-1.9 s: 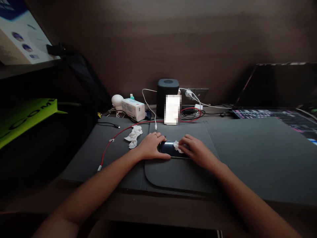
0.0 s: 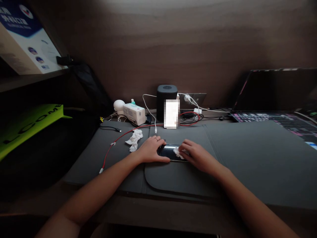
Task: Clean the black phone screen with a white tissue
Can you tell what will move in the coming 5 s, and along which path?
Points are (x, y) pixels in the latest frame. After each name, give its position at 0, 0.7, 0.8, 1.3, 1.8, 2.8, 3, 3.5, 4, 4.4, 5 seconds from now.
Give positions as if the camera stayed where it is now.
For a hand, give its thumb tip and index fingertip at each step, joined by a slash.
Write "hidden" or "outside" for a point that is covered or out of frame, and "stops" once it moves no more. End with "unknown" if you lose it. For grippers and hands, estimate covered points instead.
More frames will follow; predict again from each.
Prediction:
white wiping tissue: (178, 153) (174, 152) (178, 150) (171, 154) (178, 150) (180, 149) (179, 148) (175, 154) (180, 151) (177, 153) (173, 155)

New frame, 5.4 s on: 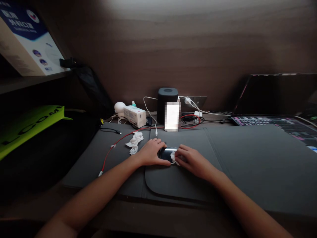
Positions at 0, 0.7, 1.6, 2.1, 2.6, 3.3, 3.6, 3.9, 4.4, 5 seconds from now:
white wiping tissue: (174, 157) (172, 158) (175, 157) (180, 154) (178, 155) (174, 157) (170, 154) (172, 150) (196, 153) (201, 148)
clear screen protector: (168, 155) (168, 155) (168, 155) (168, 155) (168, 155) (168, 155) (168, 155) (168, 155) (168, 155) (176, 156)
right hand: (179, 156)/(179, 158) (177, 157)/(177, 160) (178, 156)/(179, 160) (180, 154)/(181, 157) (179, 154)/(180, 157) (176, 157)/(176, 161) (171, 155)/(171, 159) (176, 151)/(173, 154) (188, 157)/(184, 149) (187, 164)/(180, 155)

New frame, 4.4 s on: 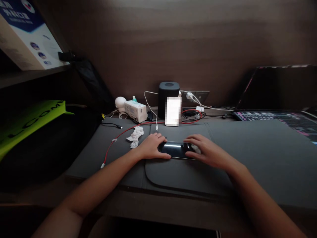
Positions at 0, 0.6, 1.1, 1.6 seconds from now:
white wiping tissue: (196, 148) (202, 143) (202, 143) (192, 144)
clear screen protector: (176, 149) (176, 150) (179, 136) (181, 133)
left hand: (171, 159)/(166, 143) (171, 160)/(167, 143) (172, 158)/(167, 132) (171, 160)/(168, 142)
right hand: (188, 152)/(184, 144) (187, 159)/(181, 150) (199, 136)/(199, 130) (191, 147)/(187, 143)

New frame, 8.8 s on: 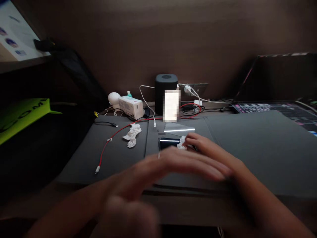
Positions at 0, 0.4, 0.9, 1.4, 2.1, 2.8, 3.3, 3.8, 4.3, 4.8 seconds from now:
white wiping tissue: (182, 142) (183, 142) (168, 142) (162, 146) (193, 148) (190, 147) (192, 150) (190, 146) (164, 143) (182, 147)
left hand: (182, 237)/(198, 187) (170, 153)/(165, 135) (167, 157)/(166, 139) stops
right hand: (186, 147)/(183, 149) (185, 147)/(183, 149) (171, 161)/(164, 145) (167, 164)/(159, 151) (195, 148)/(187, 147) (190, 148)/(188, 150) (192, 148)/(194, 152) (191, 145)/(193, 149) (168, 154)/(160, 147) (185, 151)/(179, 154)

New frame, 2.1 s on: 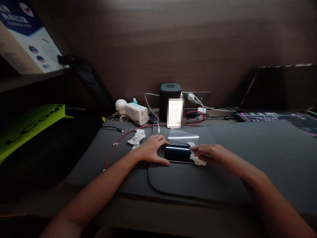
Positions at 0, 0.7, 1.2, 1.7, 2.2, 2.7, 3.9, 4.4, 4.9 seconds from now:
white wiping tissue: (197, 155) (193, 154) (196, 157) (193, 153) (167, 149) (185, 154) (168, 152) (142, 131) (136, 134)
left hand: (169, 166)/(171, 145) (170, 164)/(170, 145) (170, 164)/(170, 145) (170, 163)/(170, 145) (169, 163)/(169, 146) (170, 164)/(170, 145) (170, 164)/(169, 146) (171, 164)/(168, 137) (168, 161)/(166, 140)
right hand: (199, 155)/(191, 154) (194, 155)/(192, 158) (195, 155)/(197, 159) (194, 152)/(196, 156) (171, 160)/(163, 153) (188, 158)/(182, 161) (172, 151)/(173, 155) (139, 132)/(142, 128) (136, 137)/(140, 135)

